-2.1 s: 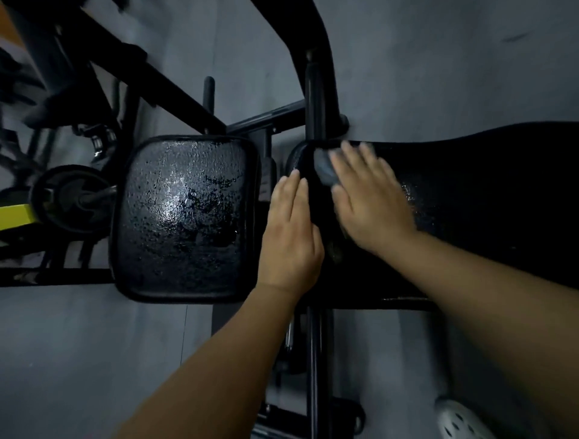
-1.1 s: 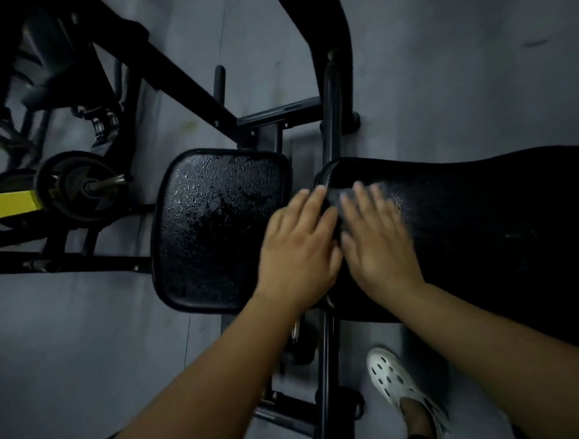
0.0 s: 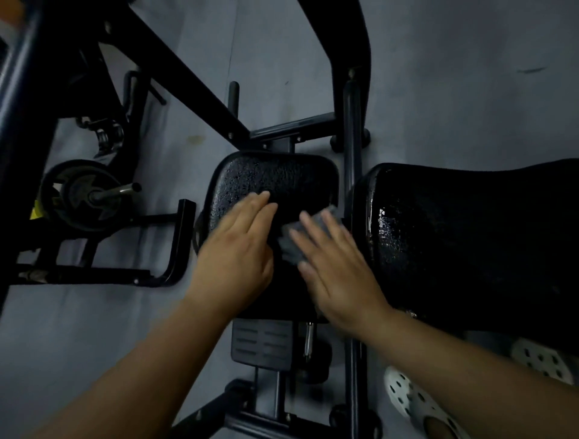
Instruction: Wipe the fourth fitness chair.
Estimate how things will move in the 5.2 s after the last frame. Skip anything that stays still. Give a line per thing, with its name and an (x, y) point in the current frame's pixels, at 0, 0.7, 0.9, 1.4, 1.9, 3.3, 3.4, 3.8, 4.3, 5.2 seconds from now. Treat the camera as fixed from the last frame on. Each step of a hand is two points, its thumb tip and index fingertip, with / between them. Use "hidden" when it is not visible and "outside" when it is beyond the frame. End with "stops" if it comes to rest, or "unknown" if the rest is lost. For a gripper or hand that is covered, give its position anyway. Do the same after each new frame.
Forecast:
blue-grey cleaning cloth: (309, 237) (280, 236) (269, 176) (254, 206) (359, 266) outside outside outside outside outside
left hand: (261, 240)/(267, 205) (229, 243)/(230, 197) (219, 242)/(218, 198) (219, 255)/(220, 218) (322, 278)/(315, 237) outside outside outside outside outside
right hand: (301, 259)/(293, 226) (262, 273)/(249, 240) (252, 194)/(251, 158) (230, 231)/(222, 193) (365, 247)/(344, 247) outside outside outside outside outside

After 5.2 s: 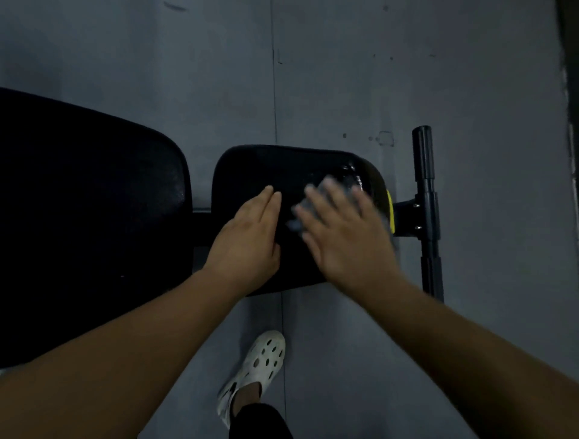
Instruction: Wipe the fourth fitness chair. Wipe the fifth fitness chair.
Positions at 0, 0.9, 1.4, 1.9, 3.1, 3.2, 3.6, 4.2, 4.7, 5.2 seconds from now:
blue-grey cleaning cloth: (324, 208) (301, 167) (268, 214) (260, 228) (239, 232) (249, 262) (236, 205) outside hidden hidden
left hand: (274, 239)/(276, 190) (250, 231)/(242, 192) (239, 241)/(233, 203) (214, 251)/(213, 215) (185, 261)/(188, 223) (184, 267)/(188, 229) (188, 253)/(186, 206) unknown
right hand: (310, 232)/(307, 205) (265, 170)/(282, 144) (238, 238)/(238, 198) (236, 251)/(231, 218) (212, 253)/(202, 230) (224, 287)/(213, 267) (250, 225)/(244, 202) outside unknown

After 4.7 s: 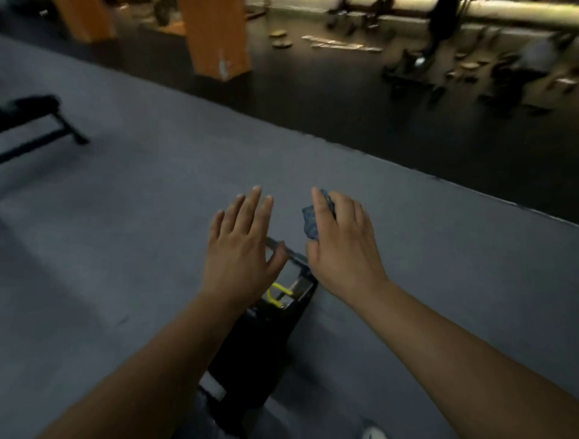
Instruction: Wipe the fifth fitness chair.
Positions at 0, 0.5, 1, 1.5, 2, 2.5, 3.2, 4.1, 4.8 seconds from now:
blue-grey cleaning cloth: (316, 217) outside outside outside hidden hidden outside hidden hidden
left hand: (281, 242)/(265, 200) outside outside outside unknown
right hand: (316, 236)/(321, 192) outside outside unknown

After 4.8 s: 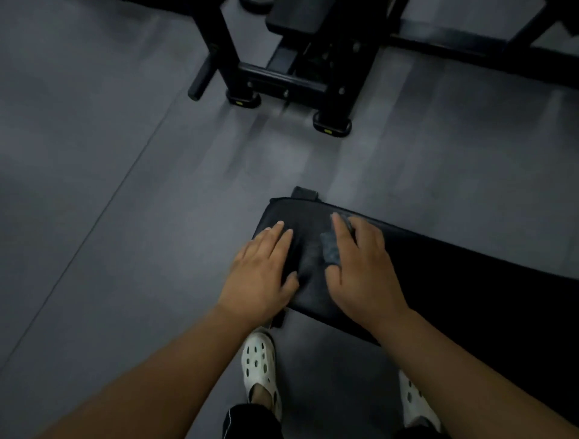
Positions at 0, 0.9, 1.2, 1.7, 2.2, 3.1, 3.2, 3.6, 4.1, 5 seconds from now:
blue-grey cleaning cloth: (335, 244) (292, 223) (294, 231) (301, 221) (292, 257) (315, 283) (336, 253) (336, 253) (340, 247) (356, 314)
left hand: (295, 273)/(287, 229) (260, 251)/(265, 223) (270, 259)/(274, 225) (268, 250)/(273, 222) (267, 257)/(271, 225) (283, 252)/(282, 222) (286, 253)/(285, 222) (290, 260)/(295, 229) (299, 267)/(304, 235) (321, 279)/(323, 248)
right hand: (336, 262)/(342, 216) (278, 230)/(279, 208) (282, 243)/(277, 220) (283, 229)/(285, 204) (276, 274)/(271, 246) (303, 295)/(297, 265) (315, 259)/(319, 230) (318, 264)/(320, 233) (319, 256)/(323, 229) (341, 334)/(335, 300)

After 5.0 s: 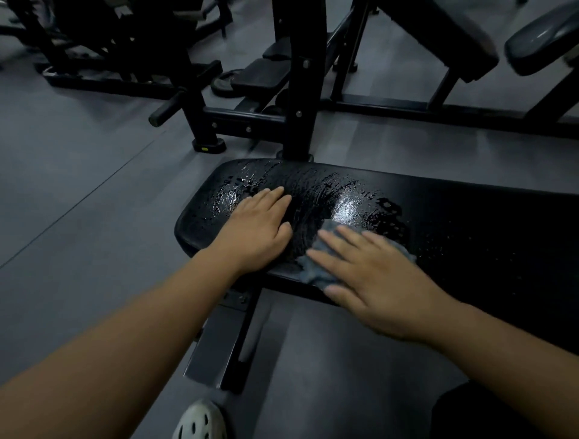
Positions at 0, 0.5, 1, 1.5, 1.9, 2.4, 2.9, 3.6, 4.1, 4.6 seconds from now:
blue-grey cleaning cloth: (346, 255) (380, 229) (380, 208) (386, 198) (388, 196) (440, 252) (472, 258) (525, 269) (521, 211) (513, 201)
left hand: (288, 221)/(288, 192) (312, 229)/(310, 198) (336, 224)/(336, 195) (347, 216)/(346, 190) (351, 216)/(349, 188) (380, 233)/(380, 203) (412, 243)/(408, 213) (437, 245)/(430, 215) (460, 244)/(449, 210) (470, 223)/(458, 194)
right hand: (326, 285)/(311, 249) (363, 244)/(357, 201) (349, 211)/(355, 183) (354, 209)/(355, 180) (357, 205)/(360, 180) (414, 272)/(398, 227) (457, 261)/(439, 225) (508, 278)/(487, 238) (483, 210)/(481, 184) (481, 200)/(483, 175)

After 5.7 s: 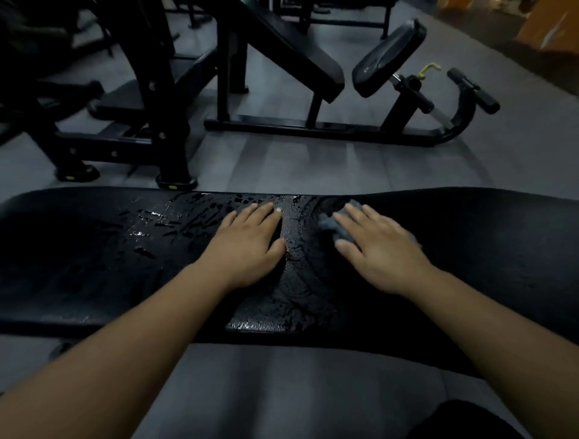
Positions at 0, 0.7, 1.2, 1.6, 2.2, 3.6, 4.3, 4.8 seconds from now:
blue-grey cleaning cloth: (360, 228) (378, 277) (354, 272) (354, 252) (364, 219) (390, 233) (397, 215) (421, 248)
left hand: (284, 236)/(280, 206) (310, 266)/(305, 233) (309, 270)/(305, 235) (308, 248)/(308, 221) (313, 231)/(314, 205) (343, 237)/(339, 211) (374, 242)/(365, 222) (374, 241)/(365, 221)
right hand: (336, 238)/(336, 209) (352, 290)/(349, 251) (327, 284)/(323, 245) (326, 262)/(320, 226) (344, 215)/(343, 192) (378, 246)/(366, 216) (376, 227)/(370, 200) (419, 268)/(402, 236)

